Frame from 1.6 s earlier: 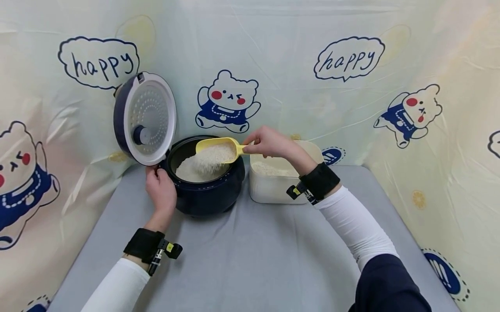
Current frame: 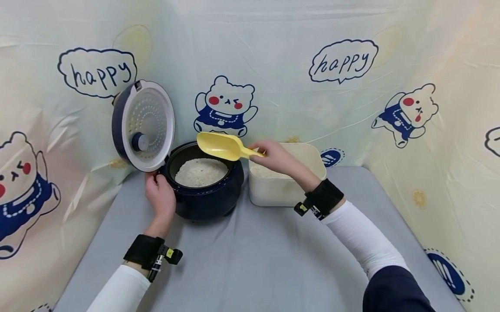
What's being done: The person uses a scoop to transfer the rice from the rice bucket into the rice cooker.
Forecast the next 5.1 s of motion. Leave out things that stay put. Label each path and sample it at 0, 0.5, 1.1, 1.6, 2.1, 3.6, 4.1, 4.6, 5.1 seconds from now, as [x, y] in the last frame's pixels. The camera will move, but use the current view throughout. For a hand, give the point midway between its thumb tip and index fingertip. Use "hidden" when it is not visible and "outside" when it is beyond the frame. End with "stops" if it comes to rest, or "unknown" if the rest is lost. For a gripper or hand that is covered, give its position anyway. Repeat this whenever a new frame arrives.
yellow plastic scoop: [230, 148] [273, 151] [308, 163] [302, 173] [288, 172] [282, 174] [283, 171] [287, 165] [288, 156]
right hand: [241, 154] [280, 159] [313, 165] [303, 171] [289, 173] [284, 174] [289, 171] [295, 167] [297, 160]

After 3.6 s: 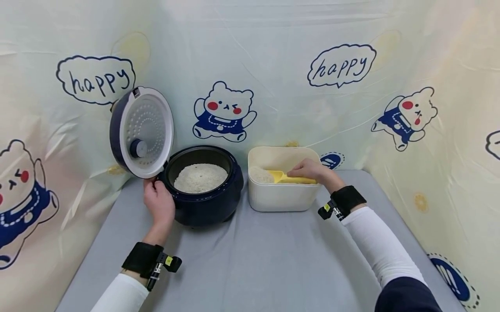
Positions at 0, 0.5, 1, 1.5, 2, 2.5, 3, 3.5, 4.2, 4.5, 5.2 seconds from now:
yellow plastic scoop: [281, 178] [283, 175] [287, 169] [287, 160] [274, 158] [239, 157] [226, 160] [222, 160] [215, 148] [215, 146] [241, 153]
right hand: [284, 178] [288, 175] [295, 171] [296, 164] [284, 161] [249, 157] [234, 160] [230, 159] [224, 152] [223, 152] [252, 166]

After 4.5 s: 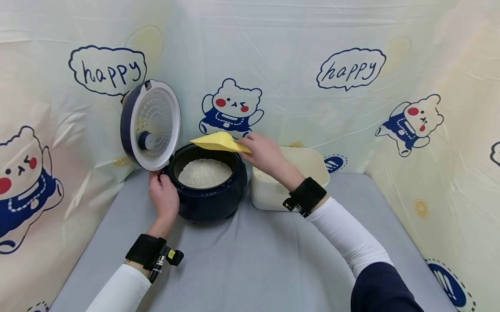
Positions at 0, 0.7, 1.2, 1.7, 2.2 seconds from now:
yellow plastic scoop: [222, 143] [248, 150] [289, 210] [292, 232] [283, 246]
right hand: [230, 149] [258, 165] [298, 223] [300, 251] [295, 270]

